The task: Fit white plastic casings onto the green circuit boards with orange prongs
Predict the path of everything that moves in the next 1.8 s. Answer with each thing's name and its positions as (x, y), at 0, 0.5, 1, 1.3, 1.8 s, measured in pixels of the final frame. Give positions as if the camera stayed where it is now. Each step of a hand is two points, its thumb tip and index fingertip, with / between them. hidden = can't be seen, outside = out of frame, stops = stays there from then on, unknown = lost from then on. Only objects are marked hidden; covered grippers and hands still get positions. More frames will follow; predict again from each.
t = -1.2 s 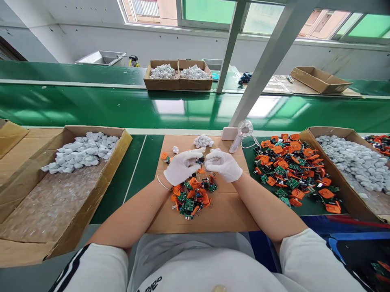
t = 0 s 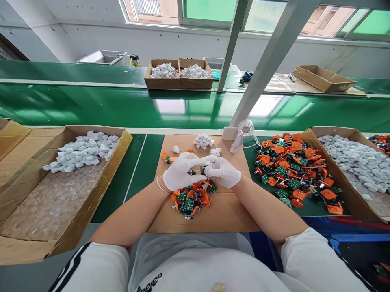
green circuit board with orange prong base: (197, 171) (197, 173) (197, 172) (197, 173) (198, 179)
left hand: (205, 176)/(209, 163) (211, 180)/(208, 167) stops
right hand: (206, 174)/(202, 165) (203, 175)/(206, 172) (207, 177)/(209, 176) (206, 178)/(209, 177) (208, 174)/(201, 170)

